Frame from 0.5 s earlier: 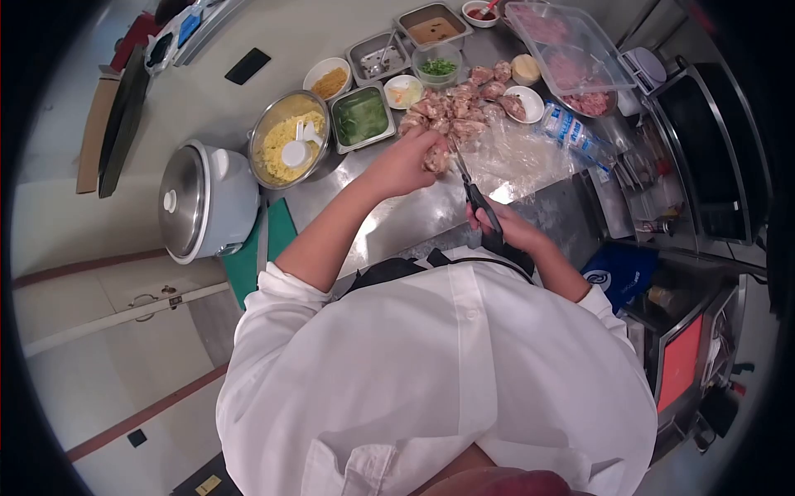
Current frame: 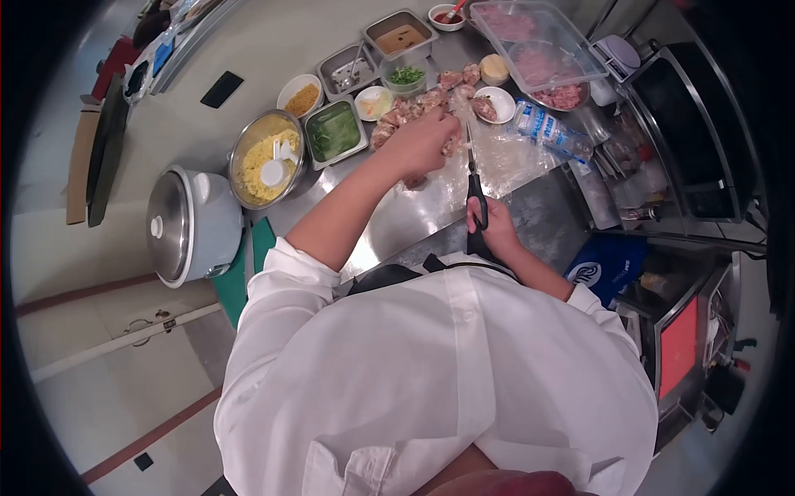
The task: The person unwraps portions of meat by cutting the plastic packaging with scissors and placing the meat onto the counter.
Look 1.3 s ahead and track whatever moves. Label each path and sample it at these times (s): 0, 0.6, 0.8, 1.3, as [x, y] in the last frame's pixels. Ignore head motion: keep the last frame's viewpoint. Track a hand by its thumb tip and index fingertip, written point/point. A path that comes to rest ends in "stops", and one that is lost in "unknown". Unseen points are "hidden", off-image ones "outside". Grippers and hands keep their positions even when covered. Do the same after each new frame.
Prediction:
black-handled scissors: [475, 184] [449, 210] [390, 206] [313, 219]
left hand: [440, 156]/[453, 133] [401, 124]/[397, 110] [356, 171]/[349, 161] [349, 216]/[343, 198]
right hand: [469, 198]/[467, 215] [463, 226]/[472, 222] [399, 221]/[413, 217] [454, 164]/[457, 131]

